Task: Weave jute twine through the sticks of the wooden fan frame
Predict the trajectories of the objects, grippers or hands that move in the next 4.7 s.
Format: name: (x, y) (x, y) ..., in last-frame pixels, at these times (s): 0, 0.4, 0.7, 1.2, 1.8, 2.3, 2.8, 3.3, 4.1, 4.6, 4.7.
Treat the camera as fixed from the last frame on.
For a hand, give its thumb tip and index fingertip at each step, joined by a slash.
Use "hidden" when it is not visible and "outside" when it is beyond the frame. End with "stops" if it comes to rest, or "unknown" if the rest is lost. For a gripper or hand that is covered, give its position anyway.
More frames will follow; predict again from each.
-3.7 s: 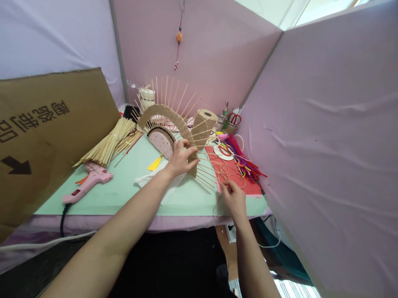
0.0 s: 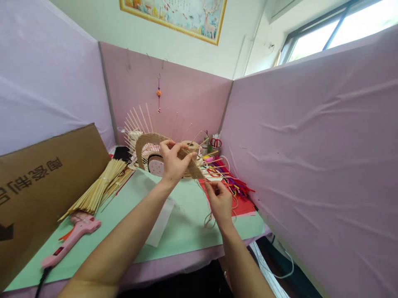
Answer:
wooden fan frame with woven jute arc: (163, 149) (162, 146) (164, 134) (160, 132) (161, 135) (161, 137) (162, 138) (159, 138) (163, 157) (158, 160) (161, 161)
jute twine strand: (224, 203) (221, 195) (220, 181) (220, 178) (217, 197) (223, 191) (223, 199) (219, 207) (210, 200) (207, 205) (208, 206)
left hand: (194, 152)/(188, 149) (191, 144)/(186, 138) (184, 150)/(187, 136) (190, 153)/(194, 135) (188, 155)/(196, 141) (189, 161)/(197, 148) (188, 161)/(197, 148) (184, 158)/(191, 142) (184, 183)/(186, 169) (180, 192)/(183, 175) (180, 193)/(184, 176)
right hand: (206, 182)/(207, 188) (202, 170)/(200, 175) (200, 152)/(196, 159) (197, 146)/(195, 154) (205, 158)/(205, 161) (228, 143)/(227, 148) (228, 158)/(226, 163) (199, 178)/(203, 185) (195, 178)/(199, 182) (193, 190)/(195, 190) (191, 185)/(192, 188)

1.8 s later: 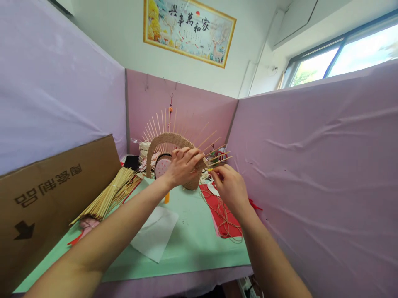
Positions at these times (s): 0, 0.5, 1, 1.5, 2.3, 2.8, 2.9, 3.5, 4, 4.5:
wooden fan frame with woven jute arc: (172, 147) (172, 149) (172, 150) (171, 150) (173, 168) (168, 171) (170, 172) (170, 176) stops
jute twine strand: (223, 211) (230, 205) (229, 213) (225, 222) (216, 214) (213, 220) (214, 220) (217, 216) (219, 218) (222, 213)
left hand: (195, 168)/(204, 155) (196, 173)/(205, 161) (195, 172)/(204, 160) (191, 170)/(199, 155) (191, 195)/(194, 181) (186, 203)/(190, 187) (187, 204)/(192, 187) (190, 211)/(195, 199) (189, 210)/(193, 194) (188, 215)/(192, 201)
right hand: (212, 171)/(211, 174) (235, 158)/(233, 162) (235, 173)/(233, 177) (205, 191)/(209, 198) (201, 190)/(205, 195) (199, 202)/(201, 203) (197, 197)/(199, 200) (195, 200)/(196, 202) (196, 205)/(196, 208) (192, 192)/(196, 195)

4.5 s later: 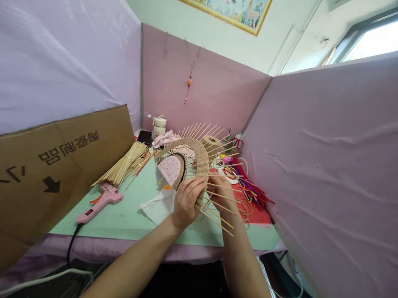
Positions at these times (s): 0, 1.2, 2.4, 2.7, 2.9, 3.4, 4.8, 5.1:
jute twine strand: (236, 200) (237, 200) (227, 204) (231, 212) (235, 215) (239, 219) (227, 203) (236, 210)
left hand: (201, 196)/(207, 184) (200, 194)/(207, 183) (206, 195)/(205, 191) (207, 197)/(207, 191) (208, 198)/(210, 193) (208, 199)/(212, 196) stops
right hand: (207, 175)/(210, 178) (209, 173)/(211, 175) (214, 191)/(215, 194) (234, 204)/(233, 204) (237, 213)/(237, 217) (241, 222)/(241, 228) (228, 181)/(229, 185) (237, 192)/(239, 198)

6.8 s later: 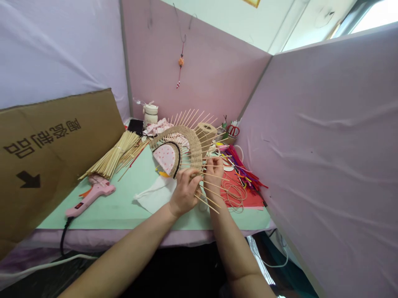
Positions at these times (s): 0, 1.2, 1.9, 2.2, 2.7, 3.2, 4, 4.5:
left hand: (197, 185)/(203, 179) (196, 182)/(200, 182) (194, 204)/(205, 191) (198, 177)/(195, 174) (197, 176)/(188, 163) (196, 179)/(186, 165) (197, 182)/(185, 162) (196, 178)/(186, 160)
right hand: (210, 157)/(209, 161) (224, 162)/(224, 166) (208, 156)/(206, 157) (205, 158)/(205, 161) (201, 161)/(203, 162) (226, 172)/(227, 172) (199, 153)/(198, 155) (195, 152)/(196, 154)

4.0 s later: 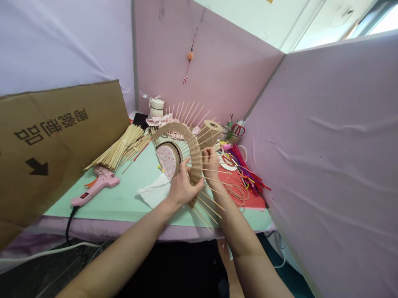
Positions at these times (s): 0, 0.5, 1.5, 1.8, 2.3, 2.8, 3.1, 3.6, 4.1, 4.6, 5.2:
wooden fan frame with woven jute arc: (183, 149) (184, 149) (175, 159) (174, 159) (175, 159) (175, 159) (175, 159) stops
jute twine strand: (233, 188) (233, 188) (233, 191) (232, 191) (226, 193) (228, 194) (219, 184) (233, 190) (232, 189) (233, 189) (220, 178)
left hand: (201, 179)/(189, 159) (200, 175)/(191, 156) (189, 178)/(179, 155) (189, 177)/(181, 155) (191, 179)/(181, 157) (191, 181)/(182, 158) (191, 182)/(182, 158) (185, 170)/(179, 157) (181, 166)/(179, 158) (187, 173)/(179, 160) (188, 175)/(179, 161)
right hand: (204, 151)/(202, 153) (200, 149)/(200, 151) (185, 154)/(186, 156) (189, 153)/(189, 156) (217, 169)/(222, 172) (230, 179)/(222, 175) (216, 154)/(214, 155) (183, 152)/(182, 153) (183, 151)/(183, 152) (187, 147)/(186, 151) (212, 148)/(212, 152)

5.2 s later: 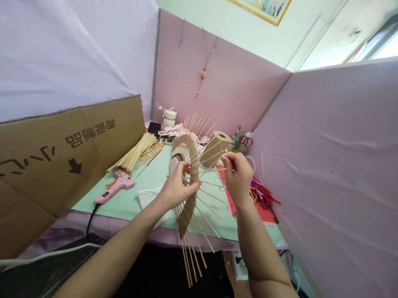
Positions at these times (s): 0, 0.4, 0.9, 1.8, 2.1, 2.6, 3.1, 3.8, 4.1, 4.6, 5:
wooden fan frame with woven jute arc: (187, 168) (187, 167) (187, 168) (186, 168) (185, 167) (184, 169) (185, 170) (185, 171) (184, 172) (193, 174) (193, 174)
jute twine strand: (230, 186) (237, 199) (235, 198) (240, 199) (241, 199) (227, 196) (236, 202) (225, 197) (231, 197) (242, 197) hidden
left hand: (199, 182)/(191, 168) (199, 182)/(192, 168) (200, 182)/(192, 168) (194, 165)/(188, 159) (197, 166)/(187, 160) (194, 167)/(187, 163) (194, 168)/(187, 163) (198, 169)/(190, 165) (199, 172)/(190, 164) (206, 171)/(198, 165) (193, 152)/(191, 154)
right hand: (223, 157)/(223, 161) (230, 161)/(221, 159) (229, 147)/(229, 149) (192, 154)/(190, 155) (190, 153)/(189, 154) (210, 147)/(210, 151) (222, 139)/(220, 142) (202, 142)/(203, 145) unknown

